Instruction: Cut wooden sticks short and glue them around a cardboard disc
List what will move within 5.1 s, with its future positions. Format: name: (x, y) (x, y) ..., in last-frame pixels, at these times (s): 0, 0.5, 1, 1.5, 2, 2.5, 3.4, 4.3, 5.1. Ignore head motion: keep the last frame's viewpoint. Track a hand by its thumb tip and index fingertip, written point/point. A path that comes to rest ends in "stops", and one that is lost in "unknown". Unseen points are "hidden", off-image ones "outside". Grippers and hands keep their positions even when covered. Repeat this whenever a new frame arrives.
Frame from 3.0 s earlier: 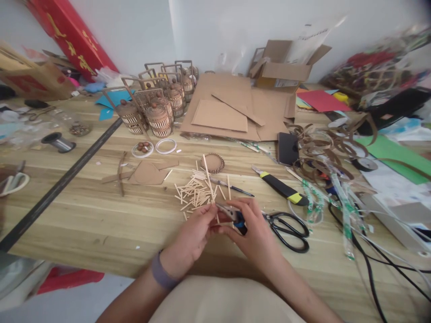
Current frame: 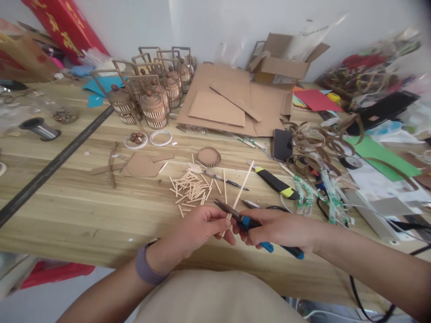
blue-handled pliers: (248, 223) (247, 223) (245, 225) (243, 227) (243, 229) (242, 227) (233, 201) (246, 213) (243, 214)
long wooden stick: (239, 196) (241, 197) (241, 199) (239, 201) (239, 202) (239, 201) (240, 195) (238, 206) (216, 193)
short wooden stick pieces: (226, 224) (227, 224) (227, 223) (226, 224) (226, 224) (227, 222) hidden (213, 207) (212, 214)
left hand: (238, 221)/(238, 232) (240, 222)/(236, 237) (236, 225)/(234, 235) (235, 220)/(231, 236) (238, 222)/(229, 238) (238, 220)/(228, 238) (206, 201)/(210, 192) (219, 203)/(217, 219) (224, 209)/(220, 219)
right hand: (251, 241)/(238, 238) (251, 243)/(240, 241) (237, 239)/(233, 247) (242, 247)/(231, 246) (243, 250)/(232, 251) (236, 242)/(228, 247) (226, 199)/(227, 201) (229, 212)/(229, 213) (225, 216)/(223, 195)

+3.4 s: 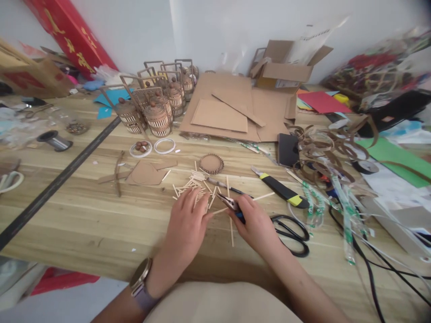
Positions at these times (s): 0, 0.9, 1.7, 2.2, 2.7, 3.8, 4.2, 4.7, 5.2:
blue-handled pliers: (236, 210) (250, 224) (247, 225) (240, 223) (242, 220) (242, 221) (245, 220) (250, 244) (242, 240)
long wooden stick: (244, 204) (242, 217) (219, 202) (216, 194) (205, 187) (215, 192) (216, 193) (232, 209) (235, 215)
short wooden stick pieces: hidden (216, 217) (214, 225) (220, 216) (213, 212) (222, 218) (214, 219) (222, 232) (224, 236)
left hand: (208, 211)/(212, 201) (222, 213)/(220, 230) (227, 220)/(223, 230) (232, 212)/(230, 220) (221, 209)/(221, 222) (231, 211)/(231, 213) (225, 214)/(228, 222) (231, 233)/(237, 255) (236, 240)/(239, 258)
right hand: (230, 208)/(231, 210) (232, 223)/(233, 224) (228, 227)/(226, 205) (223, 223)/(227, 201) (230, 229)/(226, 217) (225, 223)/(230, 210) (230, 234)/(231, 221) (250, 266)/(245, 262) (249, 268)/(237, 257)

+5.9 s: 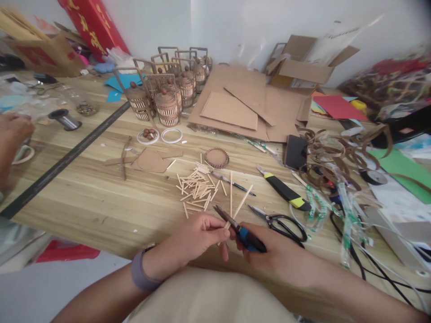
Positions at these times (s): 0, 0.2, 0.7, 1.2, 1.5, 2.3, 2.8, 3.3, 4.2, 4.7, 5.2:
blue-handled pliers: (242, 233) (243, 235) (241, 233) (243, 236) (244, 227) (240, 208) (236, 201) (263, 214) (241, 204) (234, 207) (254, 232)
long wooden stick: (238, 209) (240, 208) (238, 210) (239, 212) (229, 188) (245, 202) (244, 199) (254, 219) (223, 200) (225, 193) (228, 202)
short wooden stick pieces: (226, 227) (226, 228) (226, 226) (226, 228) (216, 209) hidden hidden (224, 218) (219, 208) (221, 203) (220, 212)
left hand: (236, 232)/(239, 252) (235, 232)/(232, 252) (234, 226)/(234, 240) (237, 228)/(232, 244) (219, 210)/(221, 224) (209, 216)/(218, 216) (211, 209)/(217, 212) (230, 221)/(221, 237) (231, 204)/(226, 214) (231, 201)/(232, 212) (227, 214)/(228, 227)
right hand: (252, 259)/(237, 248) (248, 255)/(238, 249) (251, 261)/(235, 248) (242, 253)/(240, 249) (240, 241)/(238, 238) (235, 206)/(236, 207) (232, 200)/(234, 200) (247, 218)/(252, 222) (228, 209)/(231, 194) (222, 215)/(229, 198) (246, 243)/(247, 243)

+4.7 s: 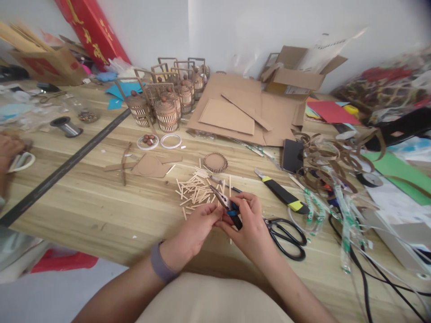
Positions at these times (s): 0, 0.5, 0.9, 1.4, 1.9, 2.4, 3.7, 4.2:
blue-handled pliers: (232, 211) (252, 236) (243, 233) (243, 232) (246, 234) (246, 235) (244, 227) (260, 209)
long wooden stick: (223, 197) (226, 206) (233, 214) (236, 215) (238, 217) (240, 217) (235, 206) (220, 196)
short wooden stick pieces: (220, 207) (219, 216) (225, 223) (227, 223) (229, 225) (231, 225) (226, 214) (213, 206)
left hand: (230, 205)/(230, 216) (226, 218)/(227, 231) (236, 222)/(238, 239) (238, 223)/(238, 239) (239, 225)/(238, 243) (241, 225)/(235, 244) (232, 215)/(229, 230) (218, 205)/(218, 217)
right hand: (221, 219)/(228, 202) (245, 247)/(246, 247) (239, 247)/(235, 243) (240, 247)/(236, 242) (244, 248)/(239, 248) (245, 251)/(243, 250) (241, 242)/(236, 238) (248, 211)/(244, 210)

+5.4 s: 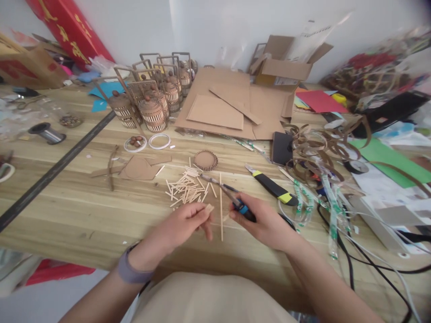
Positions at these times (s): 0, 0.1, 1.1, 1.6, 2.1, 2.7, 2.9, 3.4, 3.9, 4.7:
blue-handled pliers: (242, 208) (234, 216) (236, 214) (241, 231) (257, 233) (274, 235) (273, 235) (246, 212) (221, 194) (237, 197)
long wooden stick: (228, 217) (218, 225) hidden hidden hidden hidden hidden hidden hidden hidden
short wooden stick pieces: (209, 208) (207, 211) (213, 205) (224, 221) (226, 224) (258, 219) (257, 220) (206, 203) hidden hidden
left hand: (212, 208)/(211, 226) (218, 209)/(217, 224) (224, 204)/(224, 216) (233, 221)/(231, 240) (235, 223)/(226, 243) (261, 221)/(250, 235) (260, 221)/(257, 235) (209, 203)/(206, 217) (182, 197)/(187, 189) (214, 222)/(217, 235)
right hand: (228, 212)/(234, 216) (228, 218)/(230, 222) (221, 222)/(225, 210) (242, 250)/(232, 242) unknown

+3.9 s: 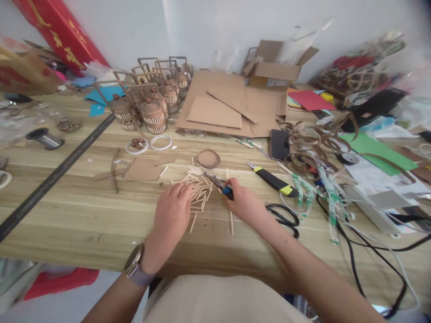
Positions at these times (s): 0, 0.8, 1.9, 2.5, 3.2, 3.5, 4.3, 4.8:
blue-handled pliers: (226, 190) (244, 189) (235, 201) (224, 215) (233, 201) (232, 207) (217, 218) (220, 204)
long wooden stick: (230, 203) (231, 194) (199, 187) (205, 180) (195, 162) (202, 166) (199, 171) (185, 160)
short wooden stick: hidden (220, 216) (204, 215) (207, 206) (201, 192) (209, 197) (209, 201) (198, 190)
left hand: (190, 194)/(194, 186) (224, 215)/(227, 228) (213, 207)/(212, 214) (217, 206)/(216, 207) (208, 184)/(206, 191) (216, 189)/(213, 195) (213, 193)/(221, 199) (204, 184)/(206, 191)
right hand: (230, 197)/(227, 186) (228, 189)/(228, 186) (215, 207)/(219, 197) (209, 221)/(211, 206) (217, 205)/(219, 201) (215, 209)/(222, 200) (218, 203)/(207, 221) (210, 218)/(209, 209)

